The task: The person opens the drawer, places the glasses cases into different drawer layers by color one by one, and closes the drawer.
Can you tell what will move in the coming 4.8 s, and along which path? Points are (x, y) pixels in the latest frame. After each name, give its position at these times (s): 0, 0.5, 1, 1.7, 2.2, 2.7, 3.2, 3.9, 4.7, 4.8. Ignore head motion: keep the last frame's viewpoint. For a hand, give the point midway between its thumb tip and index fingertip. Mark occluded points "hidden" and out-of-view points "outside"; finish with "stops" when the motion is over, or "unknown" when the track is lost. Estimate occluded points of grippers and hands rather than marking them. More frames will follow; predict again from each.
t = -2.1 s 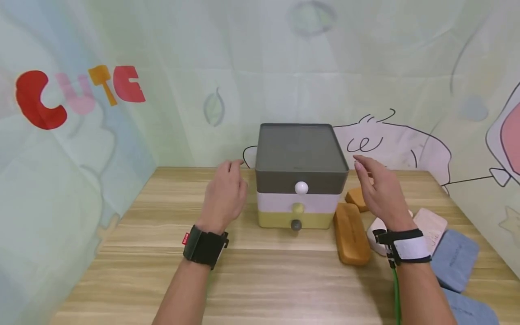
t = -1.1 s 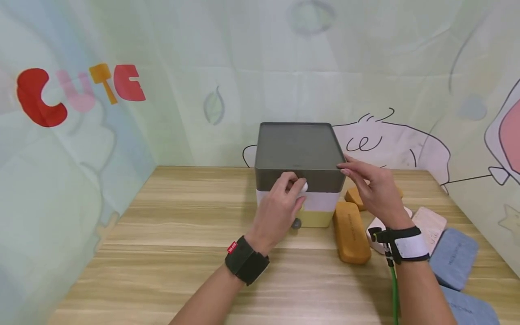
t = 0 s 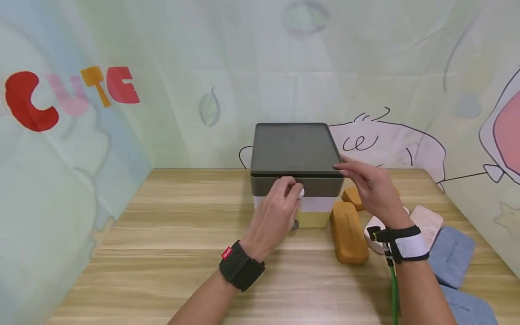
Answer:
dark gray drawer with white knob: (298, 184) (299, 185) (299, 189) (299, 192) (299, 196) (300, 199) (301, 202) (302, 207) (303, 213) (303, 214)
left hand: (290, 194) (291, 195) (290, 198) (291, 205) (292, 214) (292, 220) (293, 225) (294, 235) (296, 249) (296, 250)

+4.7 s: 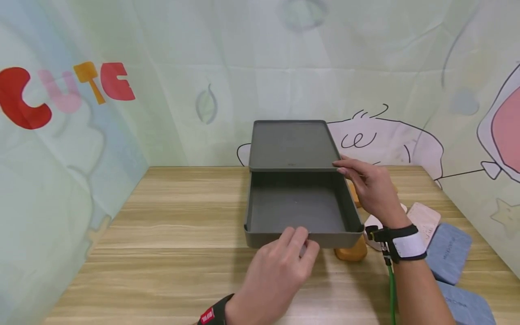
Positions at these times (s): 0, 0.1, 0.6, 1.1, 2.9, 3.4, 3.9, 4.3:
orange glasses case: (351, 253) (351, 253) (351, 253) (351, 253) hidden hidden (354, 191) (354, 188)
left hand: (295, 248) (295, 249) (301, 257) stops

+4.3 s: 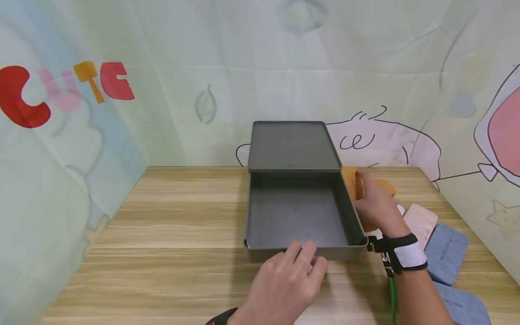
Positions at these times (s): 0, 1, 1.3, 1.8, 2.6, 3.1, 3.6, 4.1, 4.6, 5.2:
orange glasses case: (353, 189) (363, 170) (364, 163) (357, 155) (324, 168) (310, 179) (301, 184) (299, 193) (298, 199) (299, 199)
right hand: (337, 183) (355, 163) (355, 158) (346, 160) (318, 177) (303, 185) (294, 194) (291, 198) (289, 204) (295, 206)

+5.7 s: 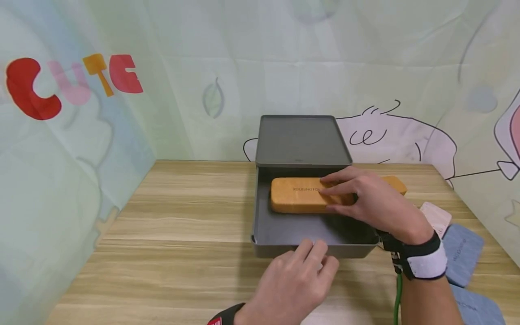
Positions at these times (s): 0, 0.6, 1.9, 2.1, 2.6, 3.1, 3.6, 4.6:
orange glasses case: (310, 195) (309, 190) (309, 183) stops
right hand: (313, 203) (312, 196) (316, 190) (315, 188) (314, 184) (337, 161) (344, 162) unknown

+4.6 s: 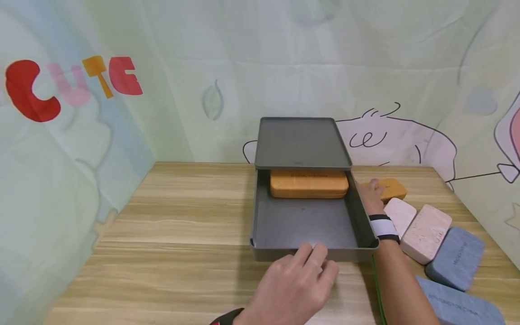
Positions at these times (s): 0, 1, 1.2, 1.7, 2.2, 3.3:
orange glasses case: hidden (376, 184) (375, 183) (371, 183) (370, 179) (365, 170)

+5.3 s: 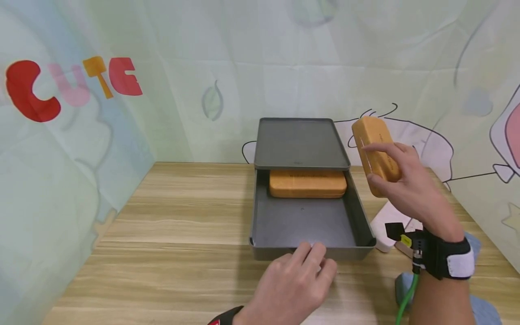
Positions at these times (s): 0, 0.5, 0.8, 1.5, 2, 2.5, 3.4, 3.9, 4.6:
dark gray drawer with white knob: (309, 217) (309, 217) (309, 217) (309, 217) (309, 217) (309, 219) (309, 229) (309, 233) (309, 234)
orange glasses case: (376, 153) (369, 153) (361, 156) (340, 165) (323, 178) (316, 187) (309, 200) (310, 208) (310, 210)
right hand: (356, 163) (349, 165) (341, 169) (331, 175) (319, 188) (311, 197) (306, 206) (310, 211) (310, 214)

